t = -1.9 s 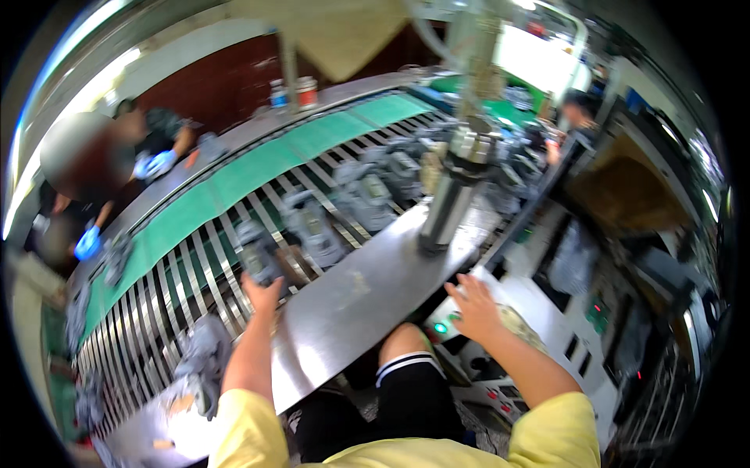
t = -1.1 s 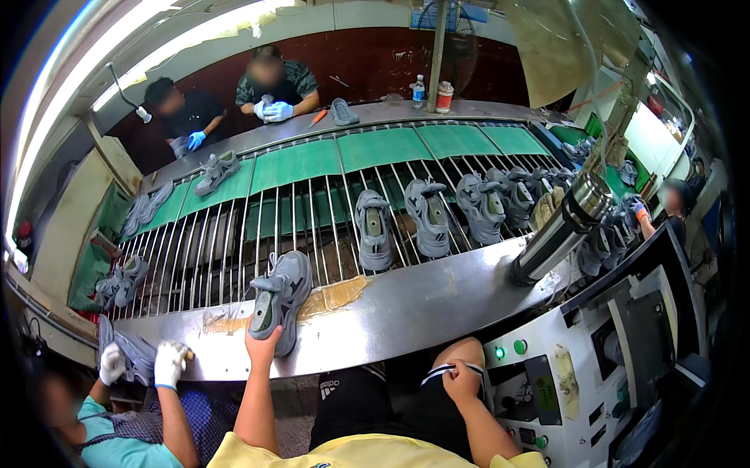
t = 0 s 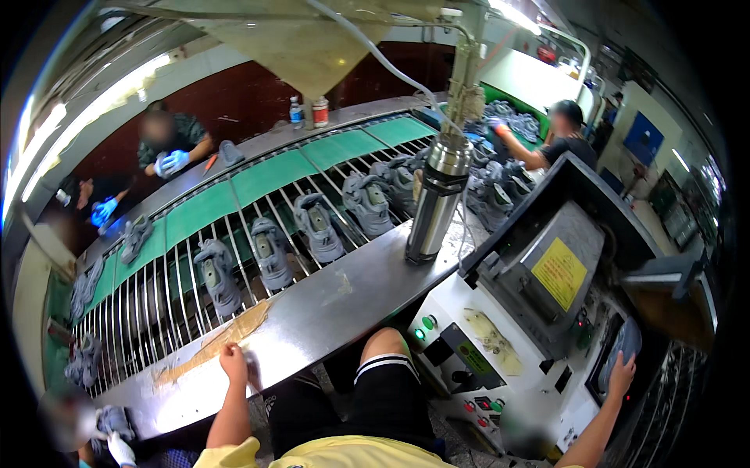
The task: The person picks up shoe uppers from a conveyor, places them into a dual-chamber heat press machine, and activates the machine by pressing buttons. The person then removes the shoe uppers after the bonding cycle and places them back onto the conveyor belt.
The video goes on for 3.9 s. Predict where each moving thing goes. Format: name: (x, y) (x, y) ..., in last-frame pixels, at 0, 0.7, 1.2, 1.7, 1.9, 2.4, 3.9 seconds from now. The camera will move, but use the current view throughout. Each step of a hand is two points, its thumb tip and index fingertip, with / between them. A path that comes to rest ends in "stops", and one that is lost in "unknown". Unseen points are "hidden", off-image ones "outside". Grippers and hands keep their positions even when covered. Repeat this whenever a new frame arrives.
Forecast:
grey sneaker: (621, 355) (627, 352) (572, 384) (209, 384) (182, 390) (182, 318) (181, 299)
left hand: (237, 346)/(237, 345) (248, 362)/(248, 361) (345, 398)/(346, 387) (222, 408)/(212, 393) (215, 414)/(191, 406) (200, 327)/(180, 328) (221, 361)/(214, 353)
right hand: (621, 357)/(634, 356) (629, 346)/(644, 344) (576, 388)/(597, 361) (282, 404)/(270, 383) (301, 398)/(292, 384) (381, 382)/(382, 395) (378, 378)/(375, 390)

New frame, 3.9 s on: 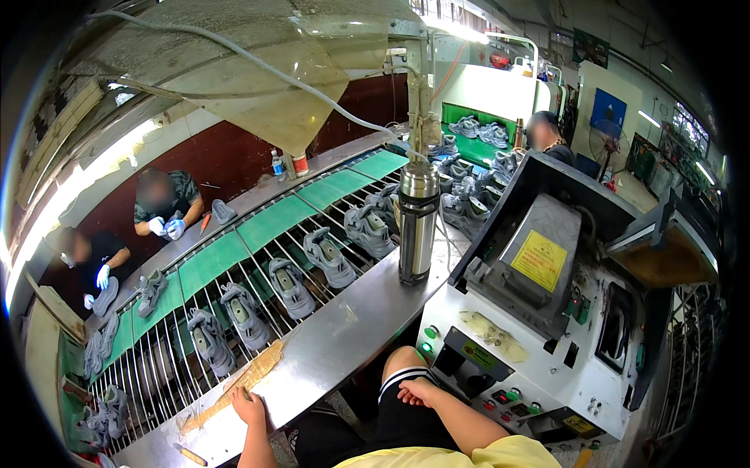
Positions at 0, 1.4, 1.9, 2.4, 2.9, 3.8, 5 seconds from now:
grey sneaker: hidden (534, 257) (537, 267) (546, 273) (236, 384) (189, 353) (190, 356)
grey sneaker: hidden (160, 377) (160, 377) (160, 377) (160, 377) (160, 377) (162, 418)
left hand: (251, 395)/(243, 389) (268, 409)/(258, 405) (274, 408)/(264, 405) (297, 402)/(287, 397) (247, 421)/(245, 406) (211, 370)/(192, 374) (148, 431)/(149, 425)
right hand: (400, 386)/(399, 398) (502, 301)/(514, 284) (544, 243)/(564, 243) (549, 277)/(559, 267) (275, 385)/(264, 367) (292, 378)/(289, 370) (279, 384)/(277, 378)

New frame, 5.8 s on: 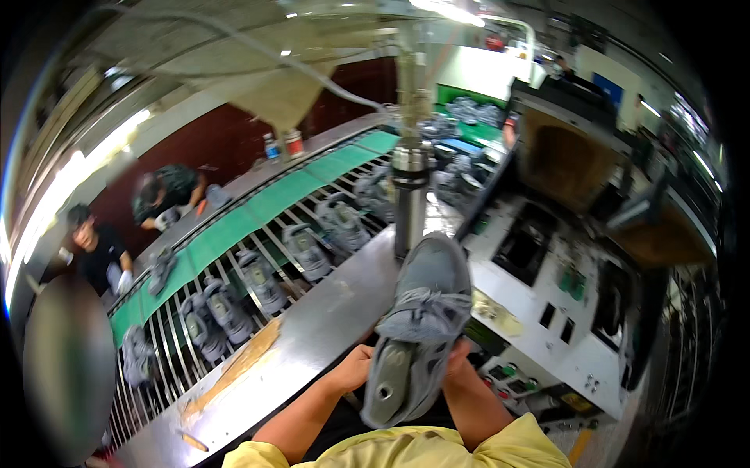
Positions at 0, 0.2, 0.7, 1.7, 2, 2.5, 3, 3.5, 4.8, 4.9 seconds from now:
grey sneaker: (420, 328) (540, 345) (645, 308) (626, 307) stops
left hand: (380, 355)/(394, 352) (418, 357)/(419, 362) (309, 359)/(311, 365) (450, 391)/(447, 389) (522, 408)/(520, 410) (393, 370)/(394, 372) (251, 403)/(246, 402) (253, 404)/(250, 411) (226, 381)/(232, 382) (201, 376)/(205, 377)
right hand: (447, 354)/(420, 331) (553, 379)/(553, 358) (651, 302)/(665, 289) (614, 363)/(624, 356) (594, 440)/(589, 442) (465, 400)/(468, 401) (529, 231)/(545, 225) (550, 243)/(559, 239) (256, 373)/(256, 368) (252, 380)/(253, 375)

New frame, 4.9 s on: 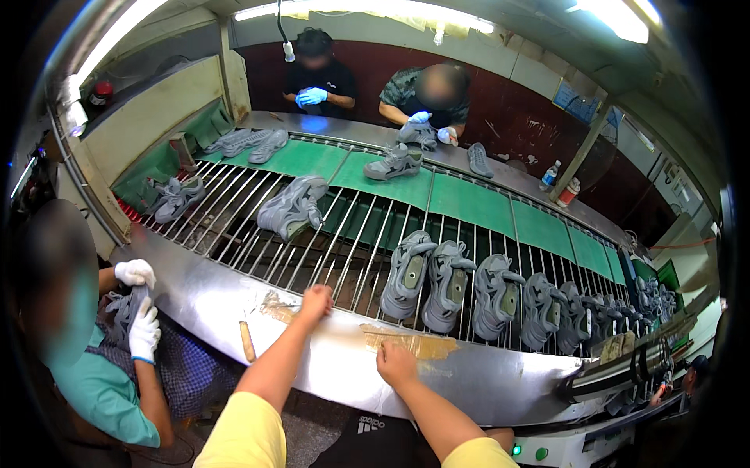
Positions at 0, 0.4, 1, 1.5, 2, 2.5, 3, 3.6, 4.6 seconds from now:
grey sneaker: (293, 207) (292, 207) (317, 253) outside outside outside outside outside hidden
left hand: (329, 289)/(332, 292) (318, 219)/(316, 229) (303, 199)/(298, 210) outside (464, 467)/(460, 465) (374, 379)/(368, 381) (374, 382)/(366, 388) (506, 441)/(504, 433) (400, 365)/(399, 370)
right hand: (379, 351)/(383, 347) (376, 358)/(381, 357) (357, 347)/(379, 324) outside/(504, 429) outside unknown

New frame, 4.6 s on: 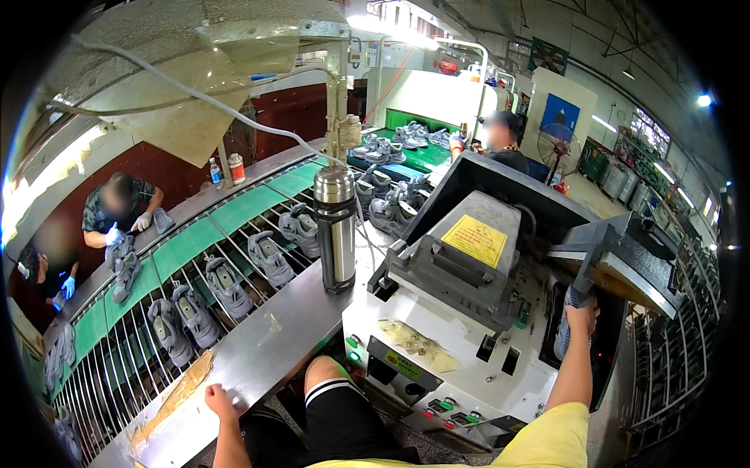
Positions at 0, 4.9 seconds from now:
grey sneaker: (572, 322) (142, 355)
left hand: (217, 385)/(221, 388) (187, 402)/(176, 397)

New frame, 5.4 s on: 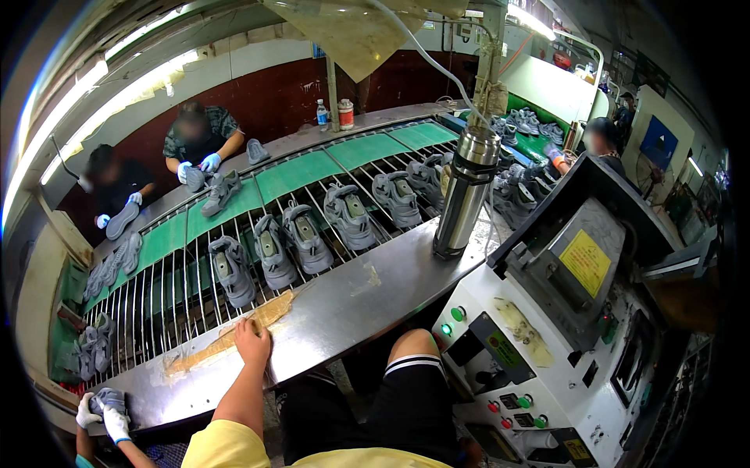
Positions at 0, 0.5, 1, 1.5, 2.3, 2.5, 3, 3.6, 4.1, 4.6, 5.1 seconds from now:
grey sneaker: hidden hidden (583, 262) (577, 270) (480, 305) (270, 347) (219, 357) (202, 296) (204, 283) (206, 290) (206, 290)
left hand: (263, 330)/(252, 322) (261, 330)/(251, 322) (256, 333)/(247, 325) (252, 341)/(243, 332) (362, 387)/(354, 348) (248, 394)/(263, 358) (242, 388)/(215, 379) (215, 307)/(193, 310) (222, 308)/(198, 308) (232, 340)/(224, 334) (232, 342)/(224, 336)

